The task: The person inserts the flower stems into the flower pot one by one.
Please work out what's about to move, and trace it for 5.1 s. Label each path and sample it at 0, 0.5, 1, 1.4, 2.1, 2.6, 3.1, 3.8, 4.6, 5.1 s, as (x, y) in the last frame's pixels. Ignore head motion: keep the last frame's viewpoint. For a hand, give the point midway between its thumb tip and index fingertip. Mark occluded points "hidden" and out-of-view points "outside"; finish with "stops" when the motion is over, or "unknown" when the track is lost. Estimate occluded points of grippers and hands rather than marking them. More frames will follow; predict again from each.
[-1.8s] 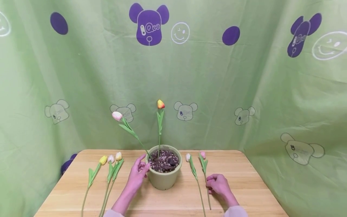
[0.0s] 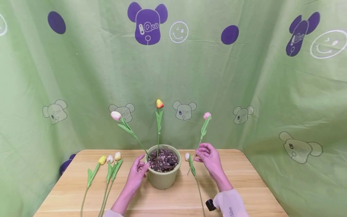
pink tulip: (202, 137) (196, 128) (187, 123) (183, 123) (177, 125) (177, 125) (179, 126) (176, 126) stops
right hand: (205, 148) (198, 138) (190, 134) (186, 133) (181, 135) stops

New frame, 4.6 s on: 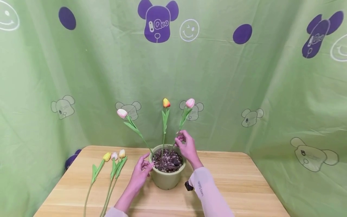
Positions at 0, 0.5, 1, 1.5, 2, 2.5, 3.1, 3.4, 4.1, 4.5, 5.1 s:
pink tulip: (181, 125) (182, 126) (183, 128) (180, 130) (176, 131) stops
right hand: (184, 137) (186, 138) (185, 140) (183, 143) (181, 145) (181, 146) (181, 145) (181, 144) (196, 143) (212, 156) (213, 179)

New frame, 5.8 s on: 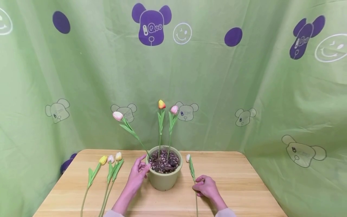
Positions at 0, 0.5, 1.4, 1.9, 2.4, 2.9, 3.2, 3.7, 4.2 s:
white tulip: (194, 180) (195, 181) (198, 174) (200, 165) (202, 151) (201, 137) (199, 134) (197, 131) (194, 133)
right hand: (203, 184) (203, 185) (206, 176) (207, 168) (209, 155) (206, 142) (204, 137) (202, 134) (199, 135)

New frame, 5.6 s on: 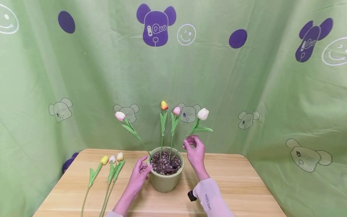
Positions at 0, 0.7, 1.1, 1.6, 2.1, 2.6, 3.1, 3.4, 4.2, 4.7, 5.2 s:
white tulip: (189, 136) (193, 136) (192, 139) (189, 141) (189, 143) (189, 142) (173, 138) (168, 138) (163, 140) (160, 141) (158, 142)
right hand: (193, 139) (197, 141) (194, 144) (191, 148) (191, 150) (192, 148) (177, 143) (172, 143) (168, 146) (165, 149) (164, 151)

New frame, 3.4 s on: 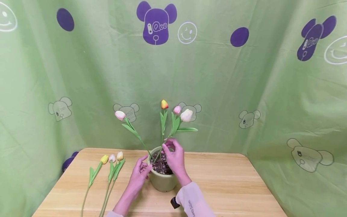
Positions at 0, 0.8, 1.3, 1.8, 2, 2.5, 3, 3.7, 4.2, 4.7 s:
white tulip: (168, 137) (164, 139) (160, 141) (158, 142) (158, 142) (157, 142) stops
right hand: (173, 142) (168, 145) (165, 148) (164, 150) (164, 151) (162, 152) (162, 153) (162, 151) (163, 152) (172, 150)

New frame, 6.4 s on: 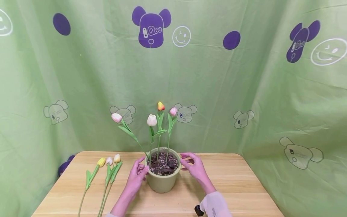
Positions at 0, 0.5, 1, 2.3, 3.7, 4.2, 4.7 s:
yellow tulip: (87, 189) (87, 189) (87, 189) (87, 189) (87, 191) (90, 185) (106, 175)
left hand: (156, 161) (156, 161) (153, 162) (95, 183) (97, 192) (101, 185) (117, 176)

